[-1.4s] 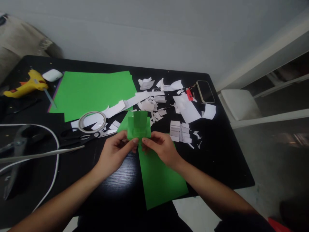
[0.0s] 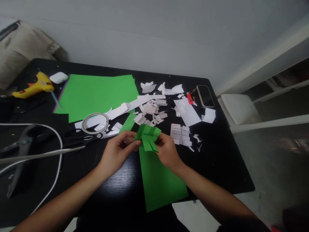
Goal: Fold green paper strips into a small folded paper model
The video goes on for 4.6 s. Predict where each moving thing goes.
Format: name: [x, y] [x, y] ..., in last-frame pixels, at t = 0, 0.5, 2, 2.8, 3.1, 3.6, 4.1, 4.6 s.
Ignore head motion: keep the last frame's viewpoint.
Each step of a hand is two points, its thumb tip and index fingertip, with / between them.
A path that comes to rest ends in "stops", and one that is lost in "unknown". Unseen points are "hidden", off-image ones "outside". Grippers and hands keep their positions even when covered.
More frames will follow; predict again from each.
small folded green paper model: [148, 137] [144, 138] [145, 141] [146, 147] stops
left hand: [140, 143]/[139, 140] [134, 137]/[133, 134] [137, 138]/[136, 137] [142, 147]/[141, 146] [142, 148]/[140, 148] [141, 144]/[141, 146] [140, 143]/[139, 142] [137, 140]/[138, 139]
right hand: [143, 143]/[144, 139] [150, 135]/[151, 130] [147, 140]/[148, 136] [145, 146]/[144, 147] [146, 146]/[145, 147] [146, 143]/[146, 144] [144, 146]/[145, 141] [147, 143]/[145, 140]

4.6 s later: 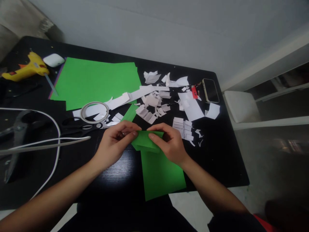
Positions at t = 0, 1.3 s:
small folded green paper model: [147, 141] [140, 140]
left hand: [138, 132]/[140, 131] [135, 125]/[133, 133]
right hand: [149, 135]/[147, 132] [143, 140]/[145, 141]

